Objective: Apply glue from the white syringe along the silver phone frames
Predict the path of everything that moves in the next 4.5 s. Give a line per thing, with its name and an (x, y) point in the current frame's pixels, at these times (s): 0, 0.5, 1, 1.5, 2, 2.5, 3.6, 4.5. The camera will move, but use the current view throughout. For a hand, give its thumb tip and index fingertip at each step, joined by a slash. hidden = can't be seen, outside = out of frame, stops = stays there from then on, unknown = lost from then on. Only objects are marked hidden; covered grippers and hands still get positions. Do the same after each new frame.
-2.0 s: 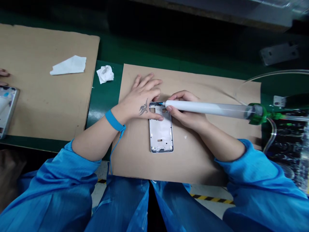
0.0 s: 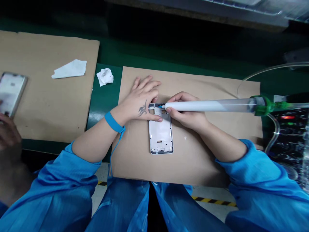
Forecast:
left hand: (163, 123)/(154, 106) (164, 124)/(153, 106) (164, 123)/(153, 106) (164, 123)/(153, 106) (164, 123)/(153, 106) (164, 123)/(154, 106) (164, 123)/(152, 106) (151, 119)/(149, 86)

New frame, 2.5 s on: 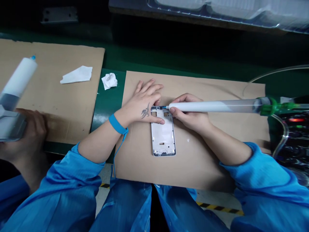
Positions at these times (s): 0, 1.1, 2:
left hand: (167, 126)/(156, 108) (167, 126)/(155, 108) (154, 121)/(152, 89)

